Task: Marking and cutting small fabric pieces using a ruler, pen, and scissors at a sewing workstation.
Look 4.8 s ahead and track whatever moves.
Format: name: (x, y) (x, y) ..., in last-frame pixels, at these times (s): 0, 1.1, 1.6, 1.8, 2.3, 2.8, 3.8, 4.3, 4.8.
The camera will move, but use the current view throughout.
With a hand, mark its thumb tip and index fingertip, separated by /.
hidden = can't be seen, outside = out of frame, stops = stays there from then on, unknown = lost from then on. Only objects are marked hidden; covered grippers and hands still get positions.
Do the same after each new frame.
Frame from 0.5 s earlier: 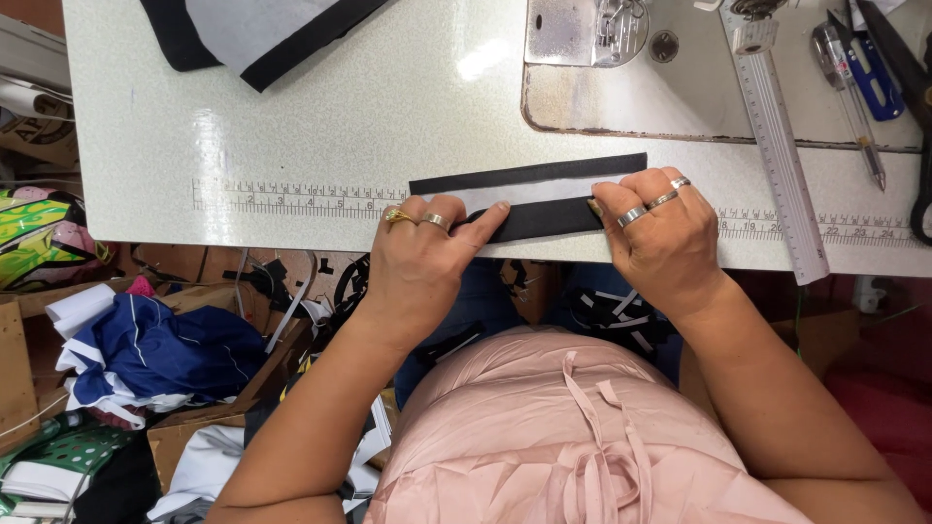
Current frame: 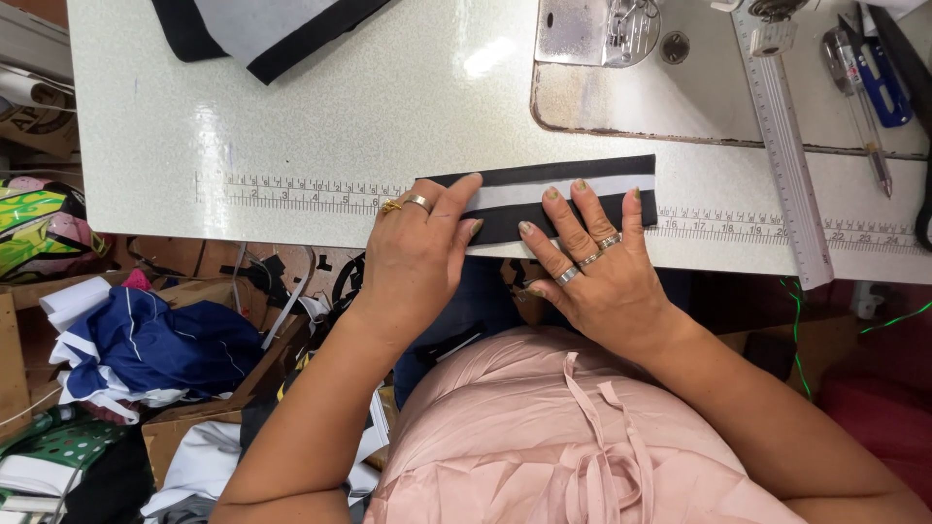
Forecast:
black fabric strip with white interfacing: (536, 199) (536, 198) (544, 202) (540, 203) (534, 234) (544, 234) (547, 225) (546, 217) (540, 216)
left hand: (474, 215)/(478, 178) (518, 297)/(492, 215) (487, 207)/(493, 190) (480, 220)/(505, 168) (483, 247)/(484, 236) (499, 269)/(487, 236) (482, 215)/(473, 216) (482, 209)/(472, 207) (483, 207)/(471, 204)
right hand: (529, 277)/(517, 223) (624, 266)/(627, 212) (603, 203)/(618, 169) (604, 213)/(575, 131) (590, 247)/(583, 237) (625, 250)/(612, 244) (632, 214)/(626, 211) (629, 201)/(624, 201) (600, 223)/(586, 199)

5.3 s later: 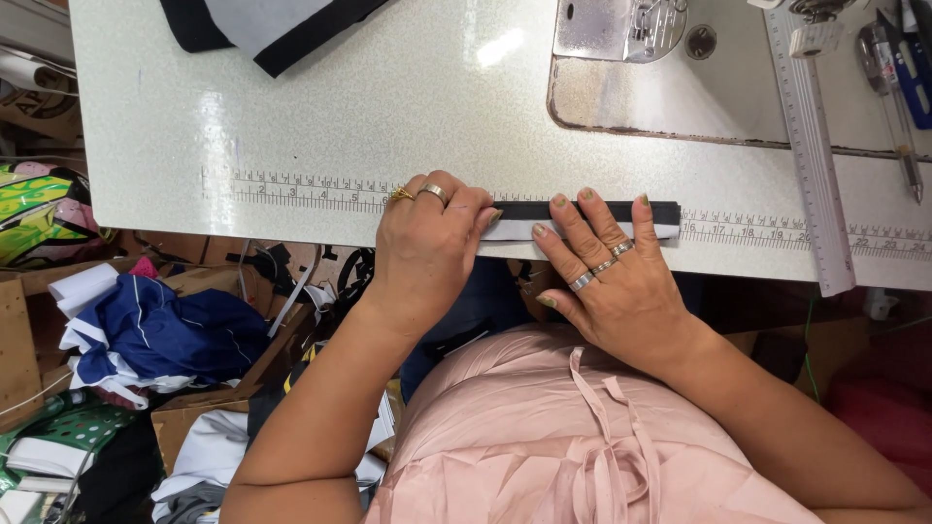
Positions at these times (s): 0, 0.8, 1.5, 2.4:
left hand: (494, 208)/(481, 202) (547, 309)/(525, 212) (539, 290)/(519, 212) (528, 239)/(501, 199)
right hand: (538, 289)/(531, 228) (545, 284)/(538, 227) (511, 317)/(517, 225) (779, 232)/(809, 194)

